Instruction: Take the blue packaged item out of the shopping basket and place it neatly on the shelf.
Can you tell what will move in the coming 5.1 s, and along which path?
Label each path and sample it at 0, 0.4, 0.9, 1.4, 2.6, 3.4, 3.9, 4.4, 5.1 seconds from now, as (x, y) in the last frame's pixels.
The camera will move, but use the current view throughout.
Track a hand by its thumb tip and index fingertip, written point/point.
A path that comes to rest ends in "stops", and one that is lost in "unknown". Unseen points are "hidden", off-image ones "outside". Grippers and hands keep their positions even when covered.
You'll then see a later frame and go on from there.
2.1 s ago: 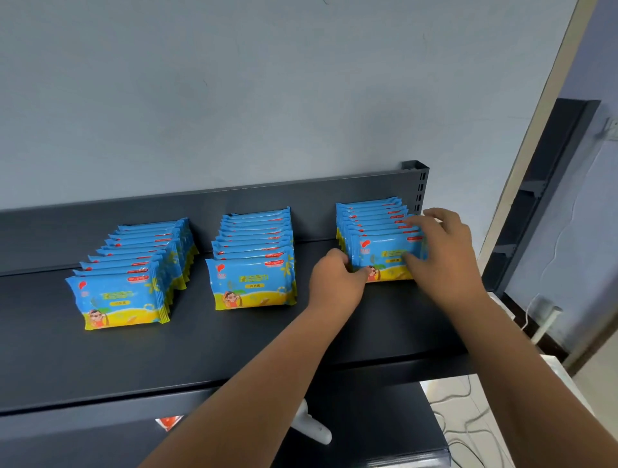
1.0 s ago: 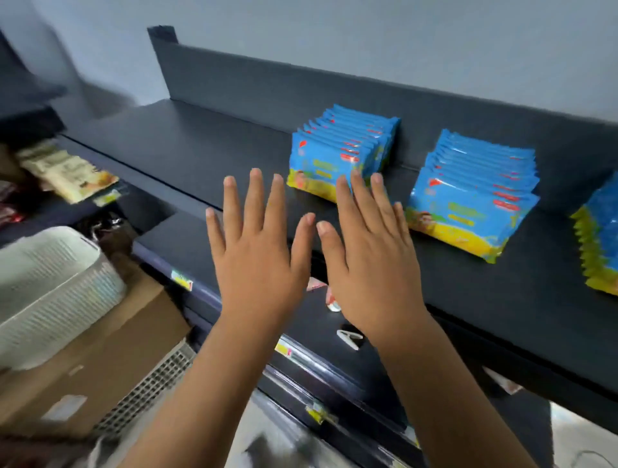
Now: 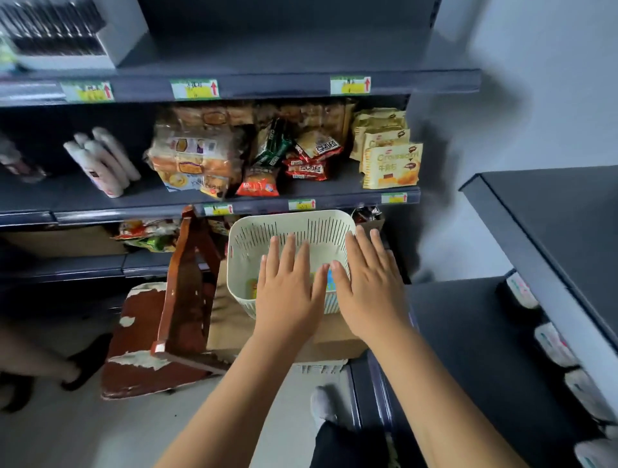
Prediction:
blue and yellow wipes pack: hidden (299, 270) (292, 288) (290, 278) (372, 311) hidden hidden hidden hidden
blue and yellow wipes pack: hidden (323, 267) (323, 286) (315, 284) (440, 344) hidden hidden hidden hidden
left hand: (323, 265)/(302, 240) (290, 243)/(276, 241) (284, 276)/(282, 266) (281, 275)/(278, 268) (348, 300)/(343, 298) unknown
right hand: (340, 262)/(351, 230) (325, 242)/(334, 232) (326, 280)/(331, 280) (316, 284)/(323, 275) (471, 365)/(486, 350) unknown

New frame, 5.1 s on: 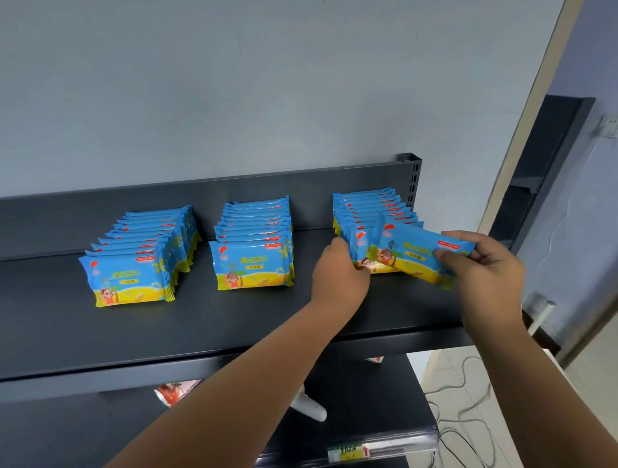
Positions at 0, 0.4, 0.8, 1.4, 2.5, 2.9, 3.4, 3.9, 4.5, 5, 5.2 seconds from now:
blue and yellow wipes pack: (420, 253) (408, 258) (394, 255) (391, 251) hidden hidden hidden hidden hidden hidden hidden
left hand: (365, 266)/(351, 254) (363, 266)/(345, 253) (362, 265)/(349, 257) (367, 266)/(346, 256) outside outside outside outside outside outside outside
right hand: (439, 250)/(445, 237) (426, 256)/(433, 242) (412, 252)/(414, 235) (408, 261)/(437, 221) outside outside outside outside outside outside outside

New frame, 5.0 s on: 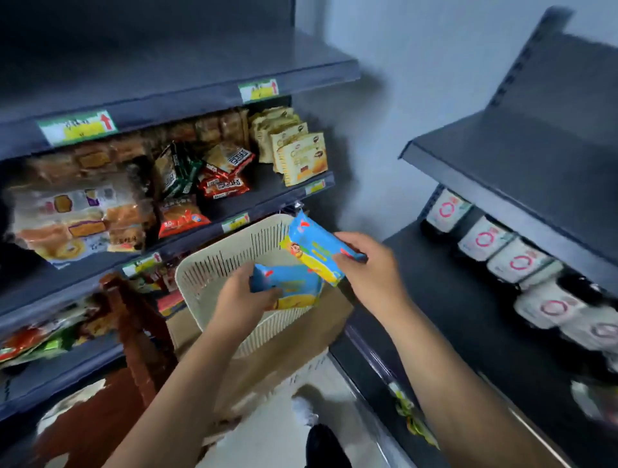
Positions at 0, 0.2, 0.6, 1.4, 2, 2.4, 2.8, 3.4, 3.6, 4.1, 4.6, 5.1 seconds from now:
blue and yellow wipes pack: (287, 287) (361, 319) outside hidden hidden hidden hidden hidden hidden outside outside outside
blue and yellow wipes pack: (319, 248) (421, 292) hidden hidden hidden hidden hidden outside stops
left hand: (281, 294)/(262, 289) (346, 324)/(331, 308) outside outside outside outside unknown
right hand: (339, 259)/(331, 240) (443, 301)/(442, 277) unknown

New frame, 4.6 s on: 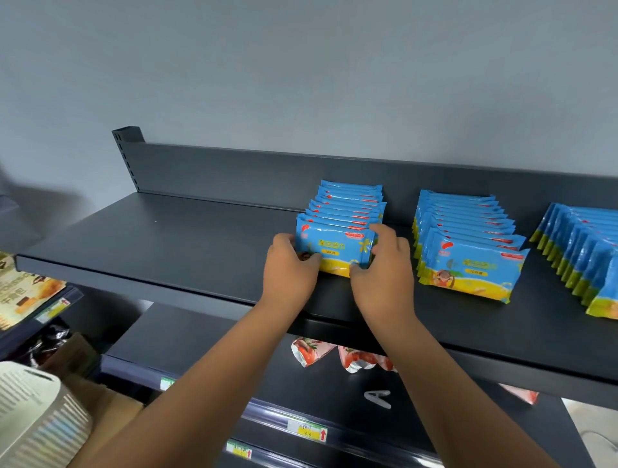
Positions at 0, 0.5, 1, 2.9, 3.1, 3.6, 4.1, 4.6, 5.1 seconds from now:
blue and yellow wipes pack: hidden hidden hidden (56, 439) (28, 446) outside (137, 295) (429, 295) (538, 284)
left hand: (317, 255)/(300, 241) (310, 251)/(291, 232) (241, 275)/(218, 248) (21, 444)/(29, 436) outside outside (31, 322)/(36, 300) (370, 304)/(385, 284) (538, 290)/(538, 264)
right hand: (358, 267)/(371, 225) (359, 266)/(380, 221) (273, 277)/(283, 248) unknown

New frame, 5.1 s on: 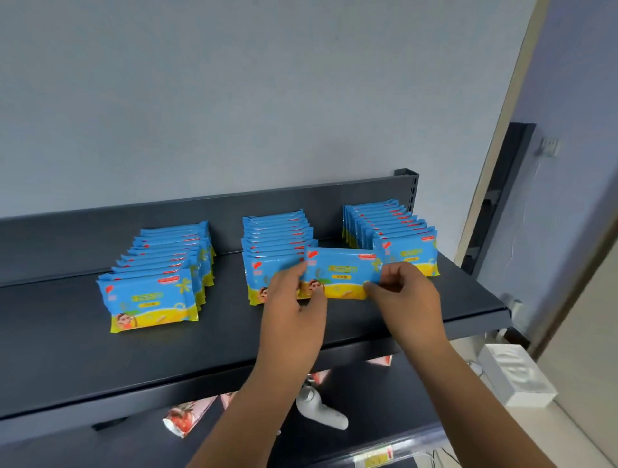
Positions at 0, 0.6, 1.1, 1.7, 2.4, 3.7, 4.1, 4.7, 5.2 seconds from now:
blue and yellow wipes pack: (341, 273) (283, 286) (292, 283) (296, 282) (322, 284) stops
left hand: (317, 284)/(312, 263) (257, 295)/(240, 282) (265, 291)/(245, 280) (268, 289)/(231, 263) (165, 279)/(144, 262) (97, 246)/(131, 251) (99, 244)/(143, 249) (101, 244)/(132, 241) (101, 244)/(131, 244)
right hand: (368, 284)/(379, 278) (305, 291)/(316, 282) (307, 290)/(323, 263) (309, 286)/(322, 257) (192, 259)/(199, 225) (194, 234)/(171, 243) (191, 233)/(169, 246) stops

